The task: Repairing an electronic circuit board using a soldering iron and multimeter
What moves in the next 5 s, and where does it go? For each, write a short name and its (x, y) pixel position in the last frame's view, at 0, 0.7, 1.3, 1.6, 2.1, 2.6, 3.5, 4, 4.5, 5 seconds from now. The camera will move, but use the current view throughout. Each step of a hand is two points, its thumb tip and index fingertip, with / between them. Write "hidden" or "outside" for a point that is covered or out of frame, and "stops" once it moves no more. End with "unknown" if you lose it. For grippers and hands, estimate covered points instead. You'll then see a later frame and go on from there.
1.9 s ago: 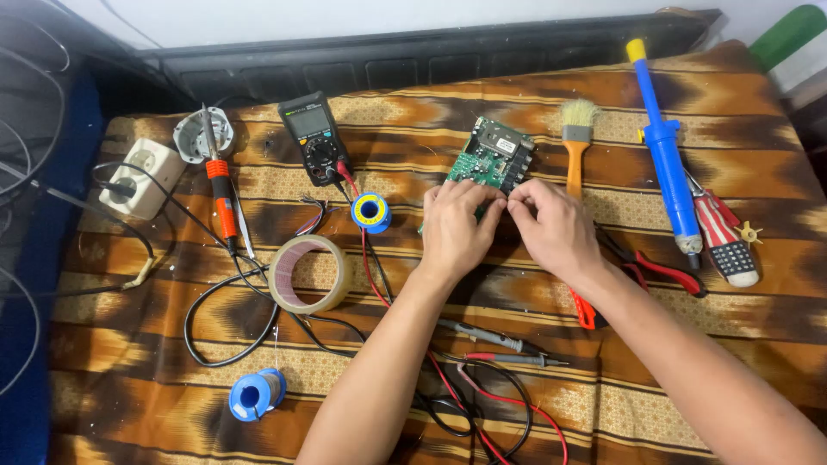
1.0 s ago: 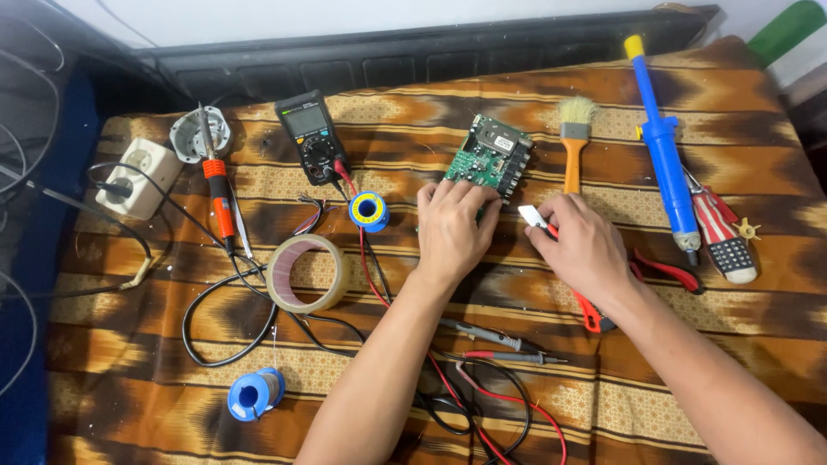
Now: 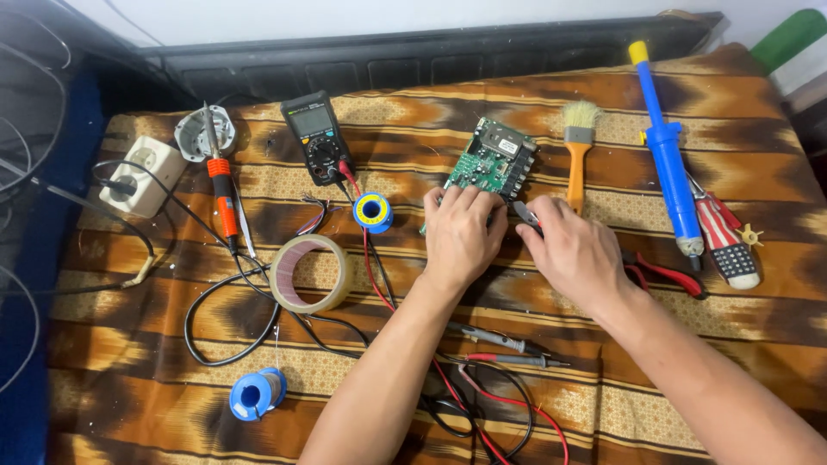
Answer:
right hand: (525, 230)/(531, 214) (530, 224)/(534, 209) (527, 226)/(529, 211) (529, 223)/(529, 212) (530, 223)/(529, 211) (531, 225)/(530, 212) (521, 212)/(516, 197) (516, 210)/(507, 192) (517, 204)/(503, 192) (513, 203)/(508, 203)

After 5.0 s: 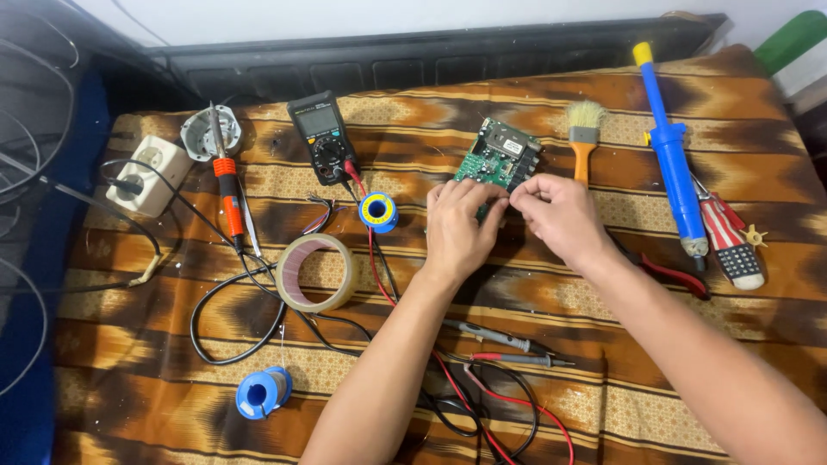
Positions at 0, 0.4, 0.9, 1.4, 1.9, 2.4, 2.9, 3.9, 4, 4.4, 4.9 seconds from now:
red utility knife: hidden (598, 282) (597, 275) (599, 282) (603, 288) (607, 294) (610, 299) hidden hidden hidden hidden

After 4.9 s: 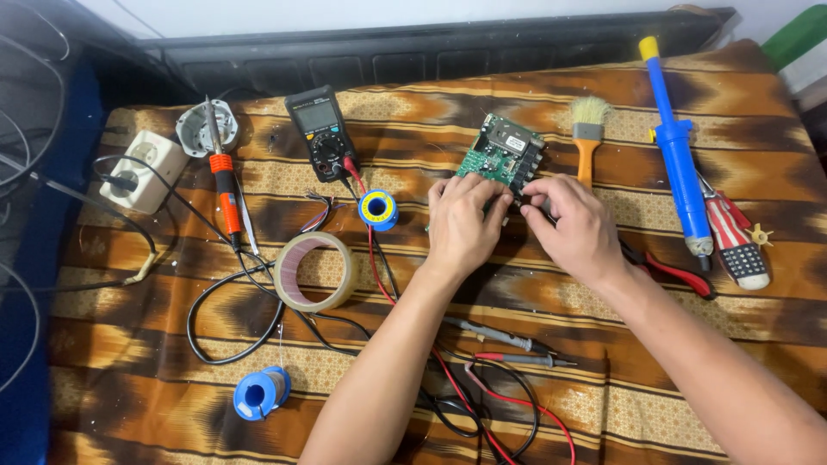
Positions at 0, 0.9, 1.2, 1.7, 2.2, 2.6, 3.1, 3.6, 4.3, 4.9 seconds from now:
red utility knife: hidden hidden (553, 207) (576, 224) (606, 186) (605, 188) (602, 187) (603, 184) (601, 184) (603, 175)
right hand: (530, 207)/(527, 191) (517, 203)/(516, 202) (539, 204)/(541, 194) (560, 219)/(556, 212) (541, 198)/(544, 205) (534, 199)/(535, 207) (538, 201)/(535, 205) (545, 197)/(539, 201) (542, 205)/(527, 210) (542, 199)/(531, 204)

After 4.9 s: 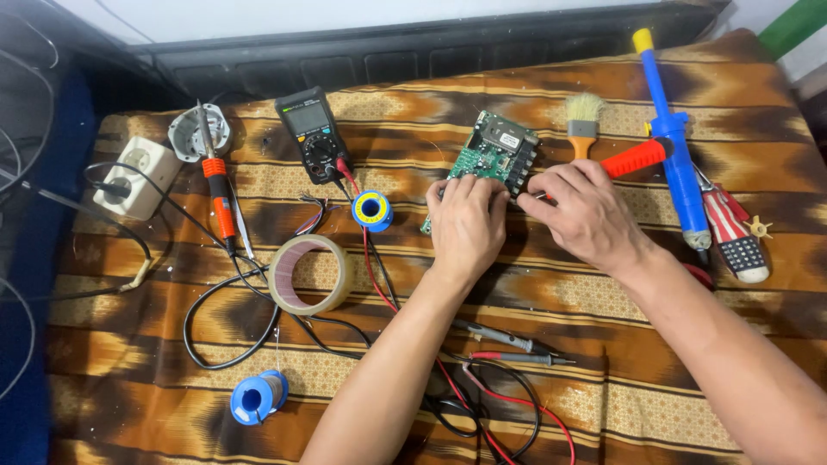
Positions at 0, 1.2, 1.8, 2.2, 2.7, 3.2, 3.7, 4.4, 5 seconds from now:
red utility knife: (598, 171) (597, 173) (594, 170) (593, 167) (595, 161) (594, 158) (590, 155) (590, 161) (597, 164)

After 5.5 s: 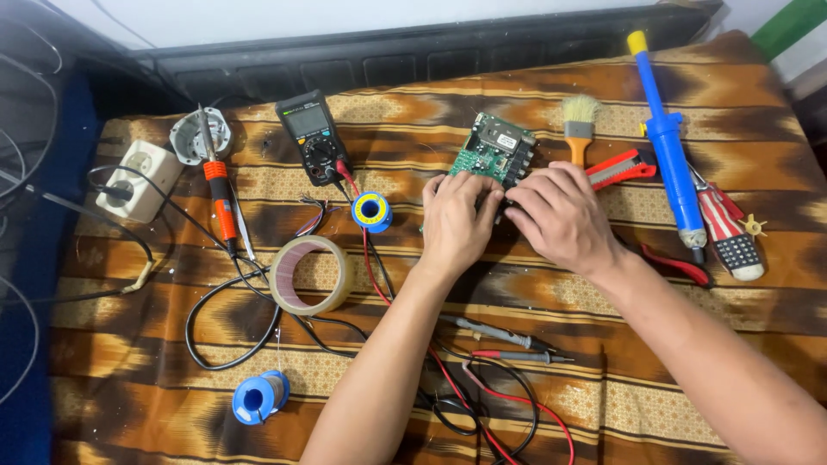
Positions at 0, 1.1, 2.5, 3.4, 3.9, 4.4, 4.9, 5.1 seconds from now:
red utility knife: (596, 177) (647, 183) stops
orange soldering iron: (217, 182) (217, 182) (217, 182) (190, 118) (671, 360) (669, 260) (535, 211) (532, 198)
blue solder spool with yellow label: (371, 212) (371, 212) (371, 212) (371, 212) (371, 212) (436, 196) (471, 218) (463, 218)
left hand: (501, 195)/(497, 194) (501, 196)/(497, 196) (222, 141)/(223, 144) (202, 157)/(202, 172) outside/(602, 428) (447, 219)/(436, 170) (493, 232)/(502, 187) (486, 230)/(494, 188)
right hand: (505, 207)/(509, 197) (517, 194)/(516, 191) outside outside (602, 418)/(602, 392) (651, 294)/(654, 259) (523, 246)/(529, 229) (518, 239)/(527, 218)

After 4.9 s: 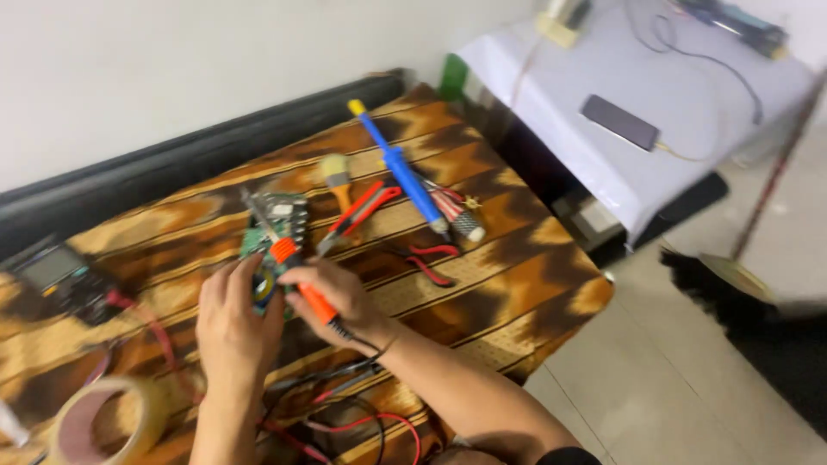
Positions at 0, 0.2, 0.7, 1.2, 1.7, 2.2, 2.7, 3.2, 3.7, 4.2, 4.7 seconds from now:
orange soldering iron: (291, 262) (284, 253) (288, 252) (313, 231) (351, 224) (370, 230) stops
blue solder spool with yellow label: (262, 288) (259, 291) (274, 296) (279, 306) (236, 297) (259, 297) stops
left hand: (273, 293)/(257, 256) (269, 294)/(253, 259) (291, 304)/(271, 265) (285, 290)/(275, 289) (236, 281)/(225, 287) (254, 280)/(245, 295) (253, 280)/(245, 293) (255, 279)/(246, 293) (252, 279)/(245, 295) (256, 278)/(247, 293) (259, 277)/(250, 291)
right hand: (291, 295)/(282, 280) (283, 291)/(277, 272) (294, 275)/(283, 269) (314, 251)/(310, 245) (384, 213)/(363, 213) (405, 204)/(393, 223) stops

